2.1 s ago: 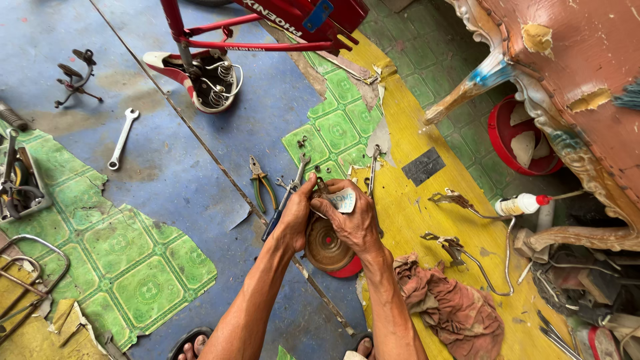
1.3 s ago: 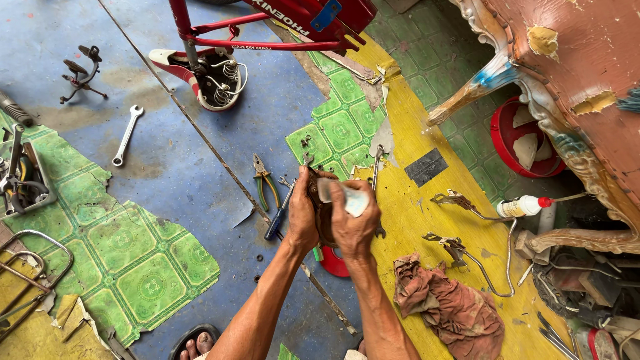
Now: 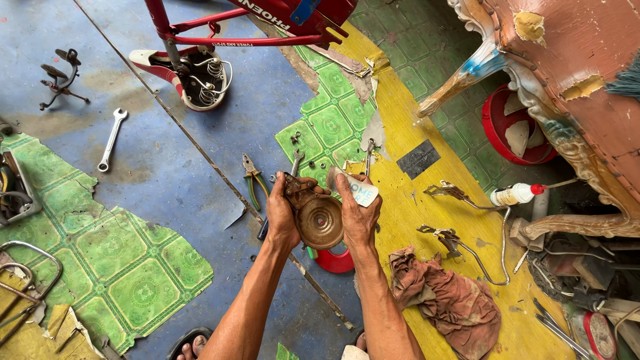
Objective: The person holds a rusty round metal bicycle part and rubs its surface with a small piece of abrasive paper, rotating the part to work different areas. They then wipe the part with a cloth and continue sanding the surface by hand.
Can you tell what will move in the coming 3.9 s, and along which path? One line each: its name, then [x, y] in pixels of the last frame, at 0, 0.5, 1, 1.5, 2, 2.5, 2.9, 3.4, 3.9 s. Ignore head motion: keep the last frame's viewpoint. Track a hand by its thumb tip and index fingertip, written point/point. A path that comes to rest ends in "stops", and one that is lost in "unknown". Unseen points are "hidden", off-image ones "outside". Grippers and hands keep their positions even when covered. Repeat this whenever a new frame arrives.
rusty round metal brake housing: [318, 217] [322, 218] [322, 223] [325, 224] [325, 224] [330, 224] [325, 226] [325, 229] [323, 233]
small piece of sandpaper: [358, 190] [347, 191] [342, 188] [349, 187] [347, 190] [376, 183] [348, 191] stops
left hand: [278, 173]/[310, 181] [285, 172]/[312, 179] [294, 174]/[318, 179] [299, 174]/[326, 184] [295, 169]/[321, 182] [298, 168]/[328, 185] [298, 170]/[316, 187] [300, 172]/[324, 178] [301, 170]/[323, 182]
right hand: [342, 178]/[345, 180] [326, 183]/[332, 183] [322, 184]/[333, 183] [330, 180]/[335, 180] [326, 185]/[326, 182] [359, 172]/[352, 173] [325, 185]/[327, 183] stops

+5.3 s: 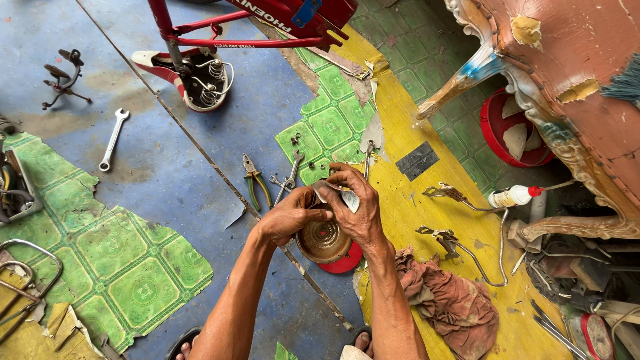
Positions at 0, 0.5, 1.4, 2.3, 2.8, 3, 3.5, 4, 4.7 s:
rusty round metal brake housing: [324, 233] [325, 241] [319, 213] [321, 214] [321, 121] [312, 117] [313, 130] [327, 133] [319, 132]
small piece of sandpaper: [345, 198] [347, 204] [370, 185] [354, 183] [359, 78] [353, 70] [371, 109] [381, 111] [350, 134]
left hand: [329, 217]/[336, 201] [332, 221]/[340, 213] [322, 191]/[323, 185] [319, 187]/[318, 179] [312, 85]/[311, 74] [303, 74]/[303, 62] [299, 89]/[311, 97] [289, 102]/[336, 103] [295, 98]/[336, 94]
right hand: [321, 189]/[330, 181] [319, 192]/[327, 183] [352, 173]/[353, 169] [335, 166]/[341, 170] [328, 58]/[339, 64] [323, 53]/[333, 56] [346, 89]/[356, 88] [355, 91]/[366, 92] [325, 127]/[340, 125]

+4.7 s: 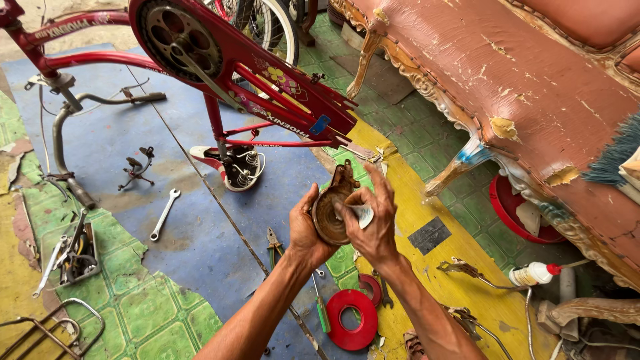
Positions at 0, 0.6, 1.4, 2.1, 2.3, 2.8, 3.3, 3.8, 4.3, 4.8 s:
rusty round metal brake housing: [333, 212] [330, 215] [340, 213] [332, 216] [335, 216] [327, 226] [330, 240] [324, 236] [323, 237] [329, 231]
small piece of sandpaper: [360, 214] [354, 218] [358, 214] [358, 235] [361, 207] [331, 243] [335, 238] [333, 219] [319, 255] [329, 226]
left hand: [313, 184]/[348, 181] [310, 187]/[344, 183] [337, 207]/[343, 196] [300, 173]/[354, 182] [305, 176]/[351, 186] [324, 190]/[359, 203] [328, 200]/[362, 218] [314, 195]/[352, 205] [316, 194]/[356, 211] [314, 189]/[359, 202]
right hand: [338, 208]/[351, 206] [332, 214]/[348, 211] [355, 212]/[364, 175] [363, 239]/[351, 223] [356, 213]/[355, 199] [330, 242]/[316, 229] [334, 250]/[325, 231] [334, 237]/[330, 223] [320, 272]/[311, 256] [323, 240]/[323, 222]

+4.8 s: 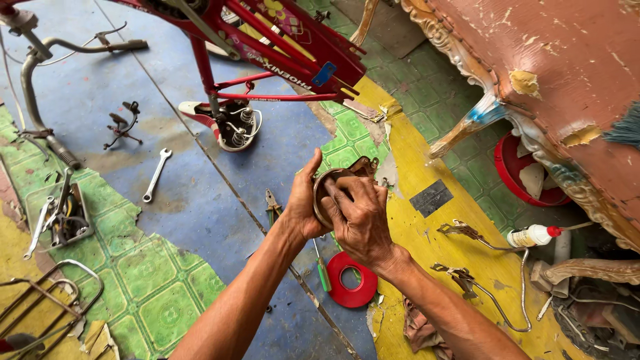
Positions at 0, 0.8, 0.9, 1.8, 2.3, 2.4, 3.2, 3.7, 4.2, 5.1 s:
small piece of sandpaper: [331, 187] [317, 204] [323, 214] [323, 201] [325, 195] [325, 219] [327, 200] [317, 215] [349, 197] [345, 185]
left hand: [315, 147]/[363, 162] [316, 149]/[362, 169] [316, 153]/[363, 171] [312, 150]/[362, 163] [316, 150]/[367, 166] [313, 151]/[367, 171] [319, 148]/[369, 168] [310, 149]/[362, 167] [300, 144]/[358, 156] [307, 155]/[348, 162]
right hand: [325, 201]/[325, 182] [318, 224]/[313, 210] [327, 226]/[320, 216] [325, 224]/[318, 209] [323, 221]/[319, 208] [331, 229]/[326, 221] [327, 226]/[324, 210] [322, 227]/[317, 213] [345, 203]/[340, 194] [346, 202]/[350, 198]

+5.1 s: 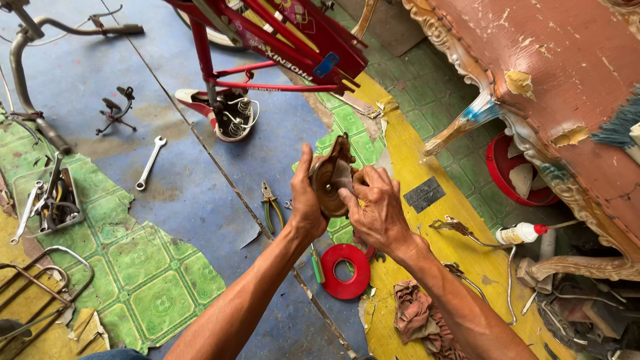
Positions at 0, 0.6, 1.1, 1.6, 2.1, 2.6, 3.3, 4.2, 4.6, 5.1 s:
rusty round metal brake housing: [331, 183] [323, 176] [351, 178] [343, 188] [339, 178] [329, 179] [325, 173] [312, 180] [299, 160] [313, 181]
small piece of sandpaper: [342, 177] [355, 174] [372, 149] [359, 160] [378, 167] [341, 171] [357, 149] [369, 166] [347, 174] [322, 193]
left hand: [305, 146]/[346, 154] [290, 151]/[328, 146] [325, 159]/[345, 144] [323, 145]/[351, 154] [313, 144]/[349, 144] [313, 147]/[335, 146] [299, 141]/[330, 143] [313, 191]/[312, 158] [326, 162]/[306, 153] [275, 139]/[307, 147]
right hand: [343, 194]/[347, 190] [351, 178]/[354, 174] [382, 155]/[368, 155] [367, 163]/[357, 167] [373, 170]/[365, 155] [348, 195]/[339, 182] [360, 174]/[350, 159] [372, 171]/[370, 176] [348, 179]/[343, 171] [339, 205]/[327, 195]

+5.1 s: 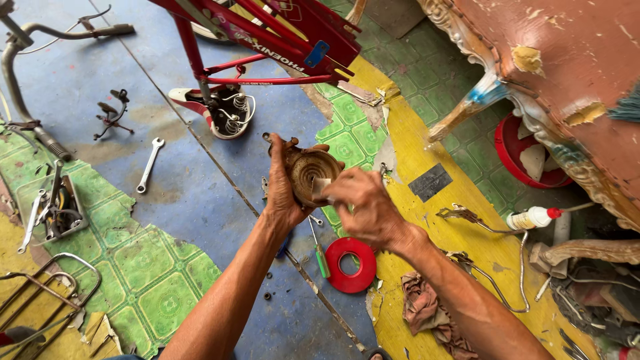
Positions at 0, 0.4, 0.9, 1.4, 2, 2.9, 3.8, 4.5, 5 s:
rusty round metal brake housing: [312, 176] [326, 181] [324, 186] [327, 191] [325, 185] [323, 180] [324, 182] [322, 176] [321, 172]
small piece of sandpaper: [322, 188] [356, 167] [343, 184] [341, 191] [338, 182] [336, 162] [339, 179] [361, 169] [344, 185]
left hand: [269, 135]/[304, 141] [272, 136]/[345, 147] [292, 145]/[357, 153] [297, 149]/[342, 151] [286, 137]/[330, 145] [278, 131]/[334, 146] [278, 134]/[334, 147] [275, 128]/[331, 139] [286, 154]/[330, 141]
right hand: [339, 199]/[327, 190] [352, 170]/[350, 159] [339, 183]/[333, 162] [334, 186]/[326, 165] [331, 189]/[319, 173] [342, 184]/[330, 168] [344, 194]/[329, 179] [355, 179]/[343, 162] [336, 190]/[331, 175]

